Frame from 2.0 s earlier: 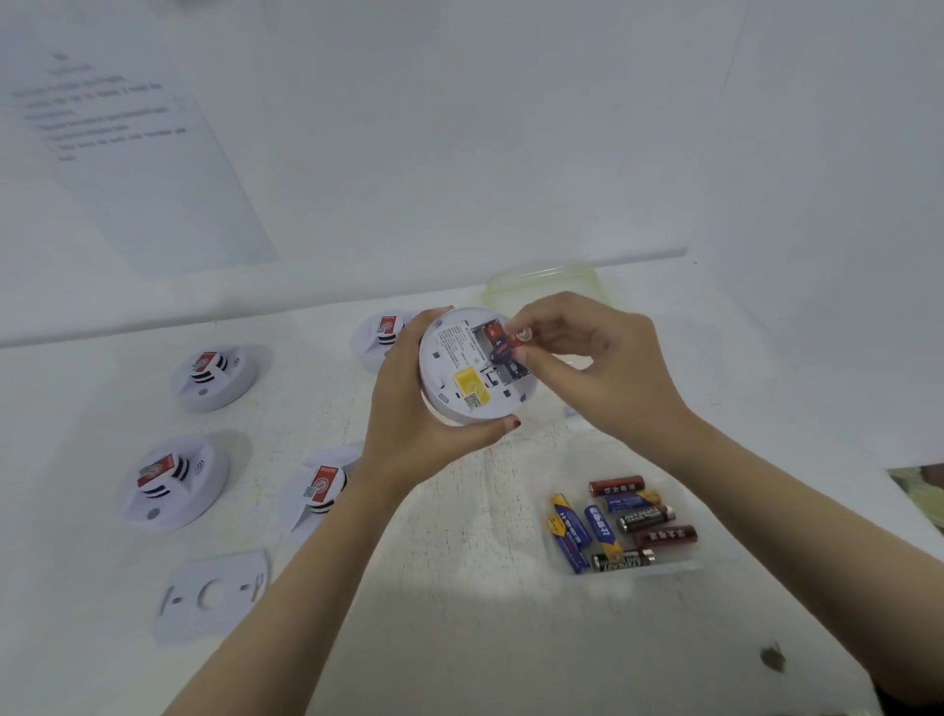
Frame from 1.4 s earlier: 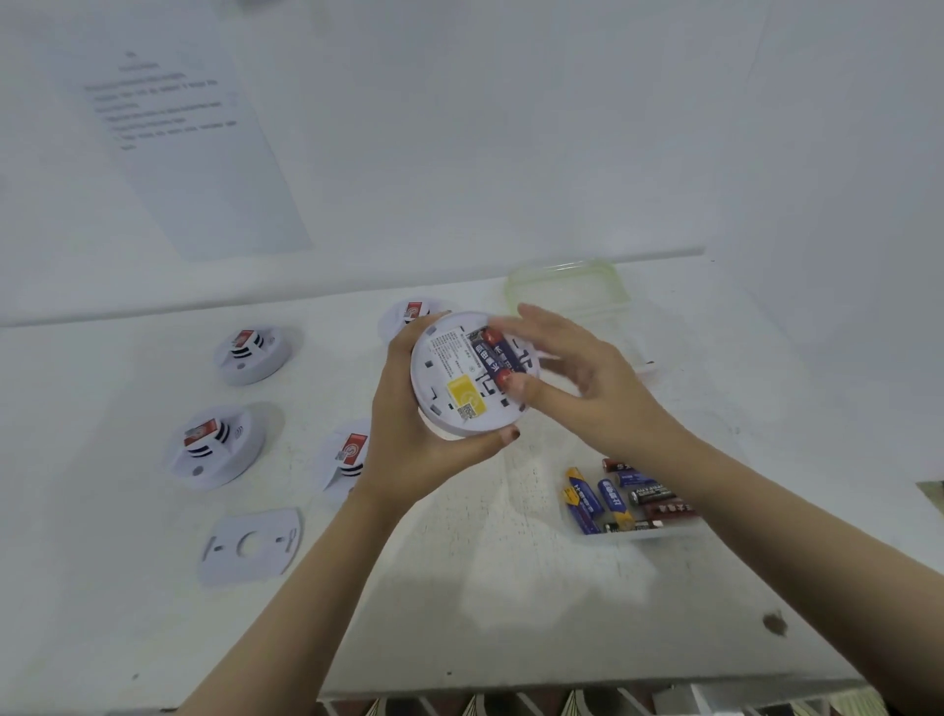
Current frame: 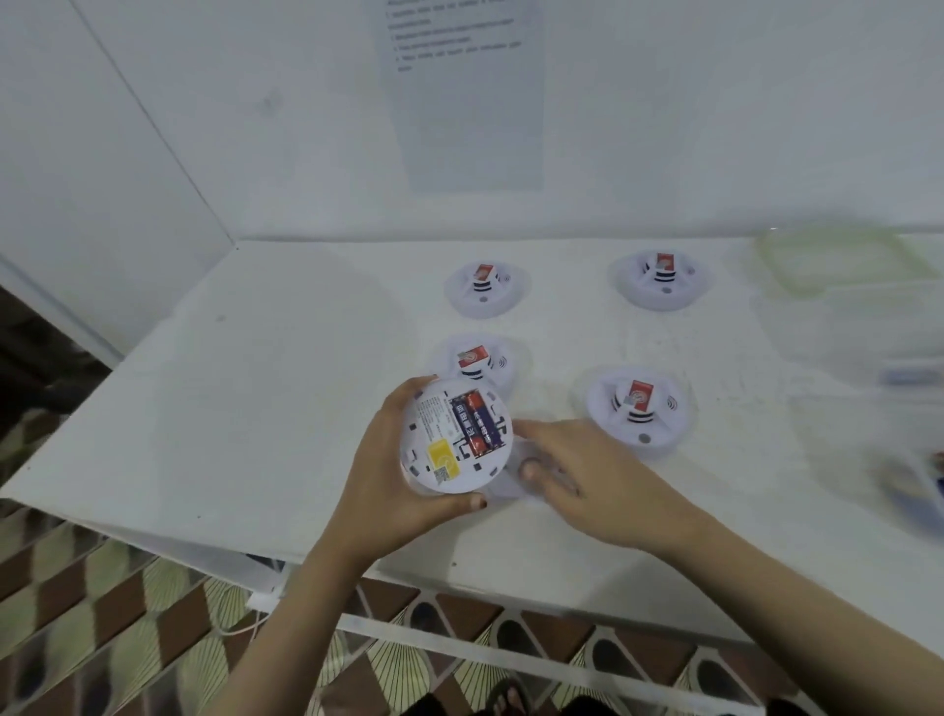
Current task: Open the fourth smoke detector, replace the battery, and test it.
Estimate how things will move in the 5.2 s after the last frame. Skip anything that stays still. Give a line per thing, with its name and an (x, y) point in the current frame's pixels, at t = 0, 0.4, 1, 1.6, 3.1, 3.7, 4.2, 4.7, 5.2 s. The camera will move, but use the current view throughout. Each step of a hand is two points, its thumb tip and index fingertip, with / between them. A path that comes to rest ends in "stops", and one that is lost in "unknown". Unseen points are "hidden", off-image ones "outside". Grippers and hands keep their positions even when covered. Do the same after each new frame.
white round smoke detector: (456, 435) (427, 456) (433, 469) (432, 469) (437, 465) (439, 464) (440, 461) (460, 455) (500, 455)
white mounting plate with center hole: (519, 466) (526, 442) (433, 467) (434, 465) (440, 462) (441, 462) (442, 460) (488, 457) hidden
red AA battery: (466, 424) (440, 448) hidden hidden hidden hidden hidden hidden hidden
left hand: (492, 497)/(442, 378) (452, 511)/(421, 401) (442, 526)/(423, 417) (439, 529)/(428, 413) (442, 522)/(432, 416) (443, 521)/(428, 419) (454, 515)/(437, 407) (480, 508)/(457, 394) (493, 512)/(477, 414)
right hand: (516, 464)/(494, 424) (509, 463)/(523, 396) (435, 497)/(415, 411) (432, 492)/(414, 412) (424, 494)/(431, 435) (420, 492)/(446, 448) (410, 477)/(435, 425) (460, 446)/(457, 391) (521, 440)/(513, 409)

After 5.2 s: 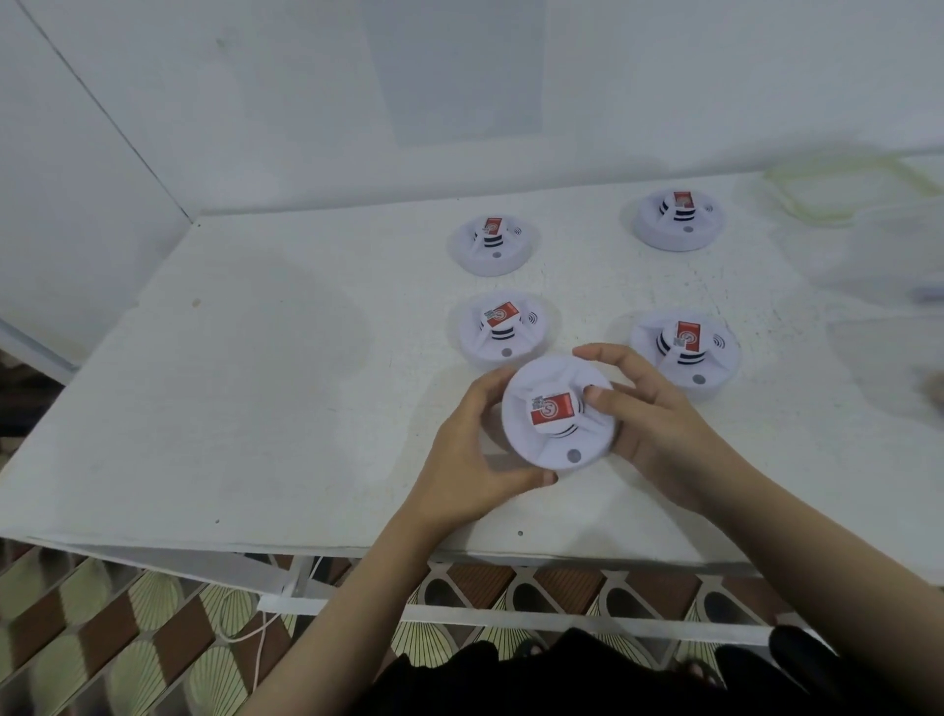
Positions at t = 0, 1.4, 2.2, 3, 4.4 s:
left hand: (558, 473)/(524, 372) (539, 470)/(516, 370) (540, 467)/(515, 366) (534, 471)/(513, 370) (534, 473)/(519, 366)
right hand: (582, 393)/(569, 361) (563, 461)/(560, 364) (591, 442)/(562, 363) stops

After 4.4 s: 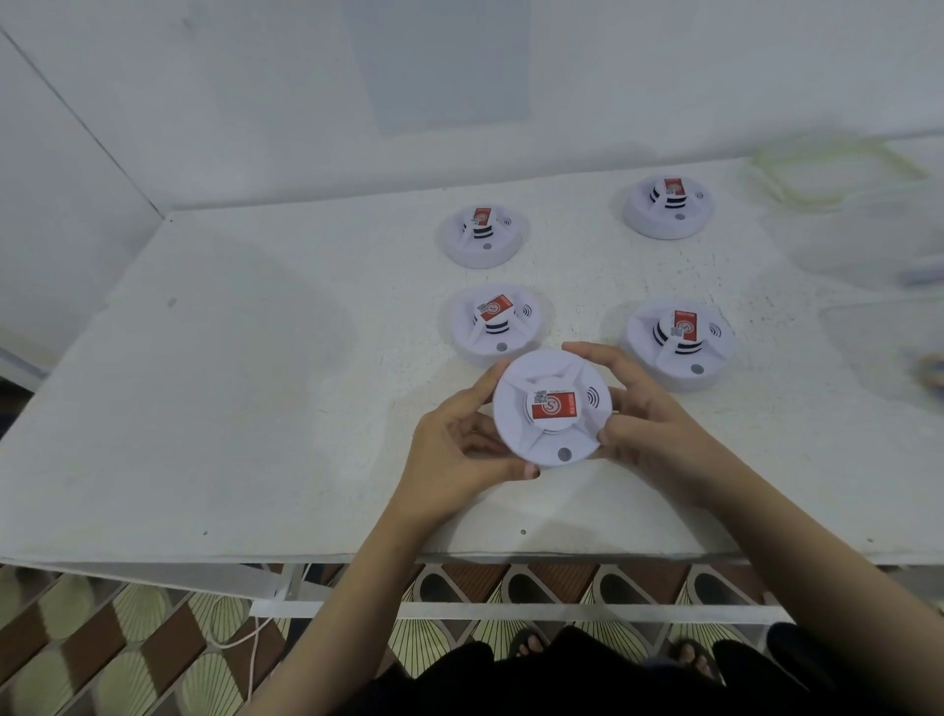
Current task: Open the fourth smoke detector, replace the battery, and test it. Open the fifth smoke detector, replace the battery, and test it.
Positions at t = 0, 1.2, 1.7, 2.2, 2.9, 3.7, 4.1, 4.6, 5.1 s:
white round smoke detector: (552, 406) (583, 310) (591, 214) (588, 219) stops
white round smoke detector: (668, 205) (668, 205) (668, 205) (668, 205) (697, 163) (776, 175) (781, 206) (788, 200) (764, 291)
white mounting plate with center hole: hidden hidden hidden hidden (703, 136) (826, 140) (836, 178) (851, 171) (822, 269)
left hand: (536, 470)/(517, 360) (583, 374)/(543, 265) (602, 260)/(565, 190) (586, 257)/(551, 220) (680, 222)/(626, 134) (812, 223)/(767, 104) (820, 260)/(807, 129) (846, 252)/(833, 114) (836, 336)/(797, 213)
right hand: (596, 434)/(562, 356) (631, 347)/(608, 253) (629, 235)/(620, 196) (632, 209)/(617, 184) (730, 125)/(719, 76) (833, 194)/(821, 89) (854, 231)/(822, 141) (859, 227)/(821, 132) (827, 323)/(797, 219)

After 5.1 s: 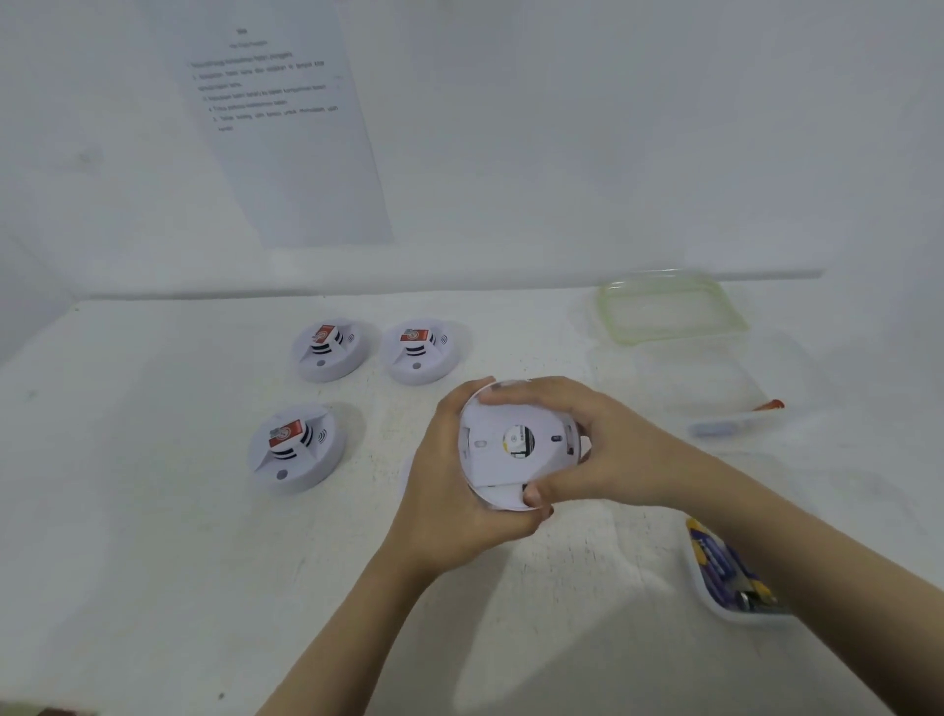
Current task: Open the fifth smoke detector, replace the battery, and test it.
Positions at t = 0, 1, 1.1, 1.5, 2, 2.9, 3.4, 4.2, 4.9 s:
white round smoke detector: (518, 444) (472, 525) (462, 552) (440, 639) (430, 632) (422, 626) (422, 625) (423, 622) (426, 617)
white mounting plate with center hole: (519, 441) (461, 534) (448, 562) (419, 663) (404, 661) (398, 642) (400, 641) stops
left hand: (546, 507)/(500, 384) (484, 605)/(456, 467) (475, 637)/(441, 493) outside/(416, 591) outside/(409, 577) outside/(406, 574) outside/(406, 577) outside/(407, 578) outside/(410, 570)
right hand: (520, 498)/(483, 396) (474, 593)/(405, 493) (458, 620)/(392, 517) outside/(371, 600) outside/(373, 589) (395, 714)/(366, 592) (402, 704)/(359, 580) (382, 688)/(355, 576) (428, 684)/(381, 577)

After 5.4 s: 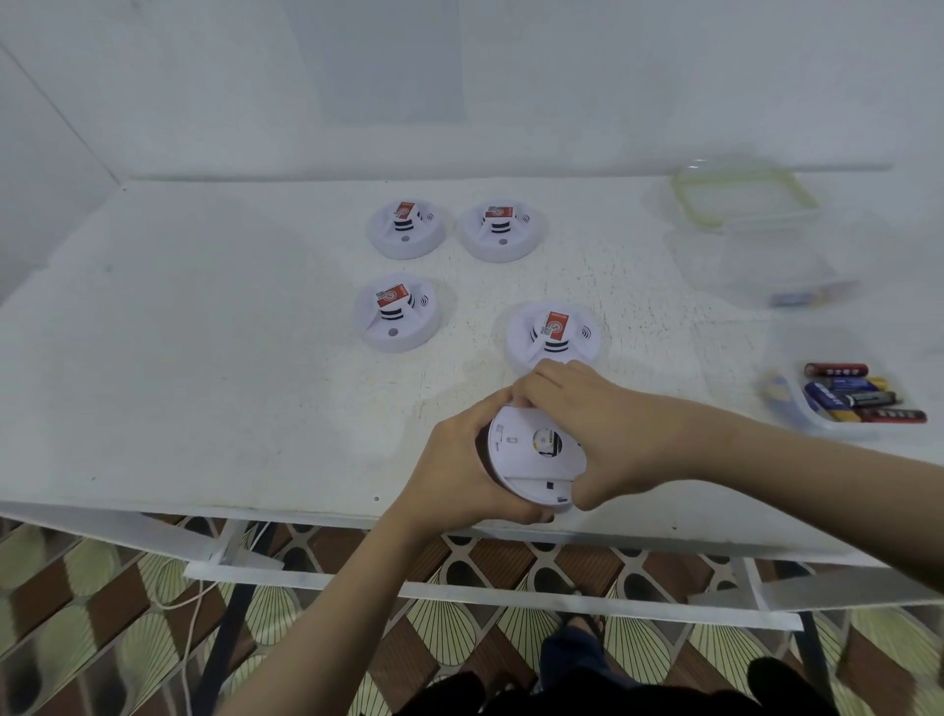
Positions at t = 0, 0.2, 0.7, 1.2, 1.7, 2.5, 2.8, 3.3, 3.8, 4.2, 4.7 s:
white mounting plate with center hole: (546, 443) (545, 442) (544, 442) (545, 441) (543, 442) (545, 442) (544, 442) (546, 440) (634, 380) (636, 416) (660, 432)
left hand: (560, 508)/(541, 396) (557, 507)/(537, 403) (556, 504)/(540, 394) (544, 505)/(531, 387) (543, 504)/(528, 386) (542, 500)/(531, 388) (544, 496)/(530, 385) (540, 498)/(529, 387) (548, 507)/(533, 389) (556, 526)/(524, 409) (565, 527)/(542, 405)
right hand: (559, 493)/(517, 411) (558, 492)/(514, 412) (548, 483)/(512, 410) (525, 495)/(500, 402) (535, 490)/(491, 401) (551, 488)/(499, 405) (559, 484)/(496, 410) (564, 477)/(519, 396) (622, 413)/(646, 351) (630, 434)/(617, 414) (570, 460)/(570, 426)

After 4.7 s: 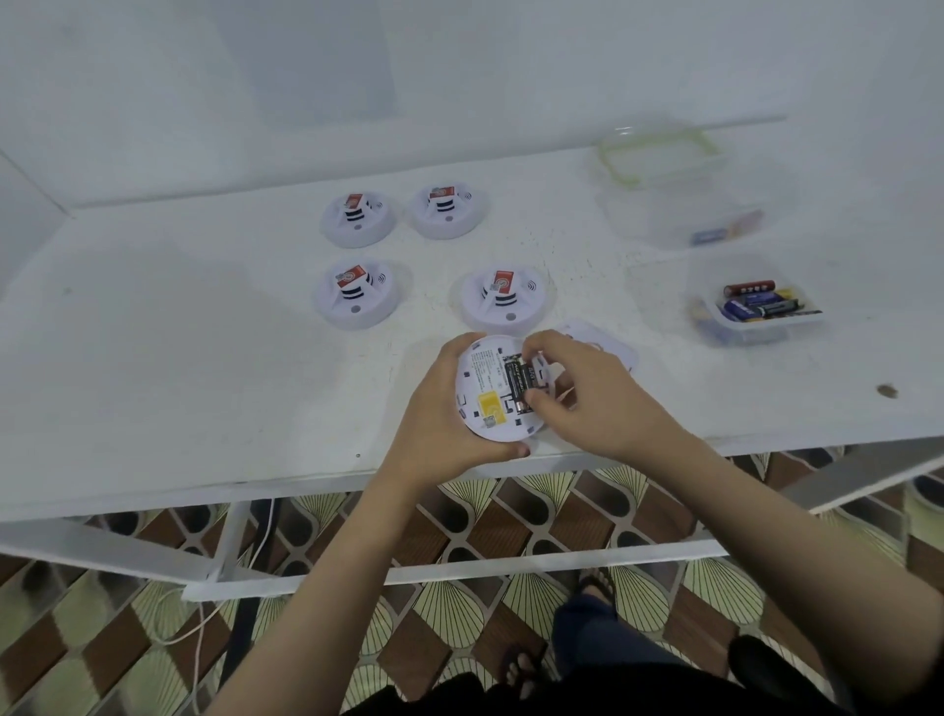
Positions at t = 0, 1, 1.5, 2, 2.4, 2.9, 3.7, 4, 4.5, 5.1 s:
white round smoke detector: (504, 387) (684, 238) (745, 229) (757, 213) (738, 218) (694, 190) (680, 166) (676, 168) (714, 148) (730, 128)
black AA battery: (537, 373) (778, 247) (799, 284) (820, 319) stops
black AA battery: (516, 381) (685, 238) (743, 236) (735, 235) (741, 231) (779, 300) stops
blue and yellow AA battery: (712, 235) (712, 235) (712, 235) (712, 235) (712, 235) (712, 235) (703, 220) (726, 145) (729, 140) (749, 122)
left hand: (529, 448)/(493, 341) (704, 297)/(668, 184) (769, 280)/(734, 175) (778, 260)/(764, 181) (763, 267)/(735, 172) (722, 242)/(680, 146) (698, 222)/(682, 124) (700, 221)/(671, 125) (738, 196)/(706, 99) (754, 173)/(721, 76)
right hand: (525, 388)/(522, 358) (784, 247)/(803, 231) (782, 241)/(752, 187) (778, 248)/(747, 209) (779, 232)/(737, 204) (817, 216)/(778, 227) (715, 215)/(712, 212) (732, 130)/(722, 131) (730, 123)/(715, 119) (758, 119)/(736, 83)

